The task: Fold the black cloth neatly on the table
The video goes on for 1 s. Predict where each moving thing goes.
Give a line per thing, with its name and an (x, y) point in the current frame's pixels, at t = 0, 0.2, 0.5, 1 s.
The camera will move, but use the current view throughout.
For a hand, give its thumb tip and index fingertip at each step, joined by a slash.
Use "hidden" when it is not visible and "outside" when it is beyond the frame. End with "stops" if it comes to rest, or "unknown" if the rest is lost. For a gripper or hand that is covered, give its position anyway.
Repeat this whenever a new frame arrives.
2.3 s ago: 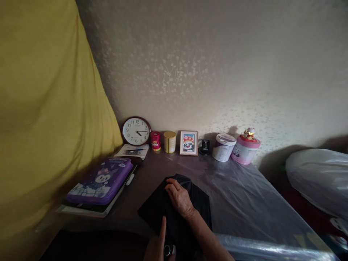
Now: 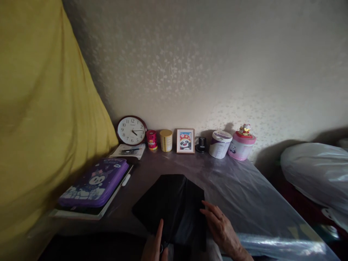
right hand: (210, 217)/(200, 211) (208, 221)/(198, 217) (203, 213)/(196, 213) (174, 193)/(168, 192)

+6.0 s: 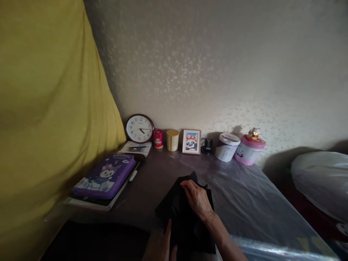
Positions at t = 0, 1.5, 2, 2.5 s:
right hand: (185, 185)/(180, 186) (184, 198)/(181, 198) (179, 193)/(177, 191) (202, 186)/(196, 184)

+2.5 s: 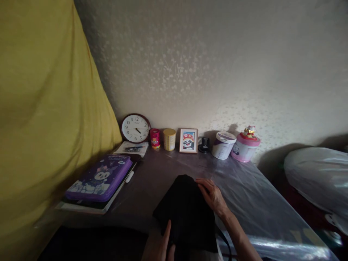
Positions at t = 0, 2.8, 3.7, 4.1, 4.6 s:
right hand: (199, 184)/(194, 182) (183, 192)/(179, 188) (196, 183)/(191, 180) (214, 207)/(206, 204) (212, 213)/(205, 211)

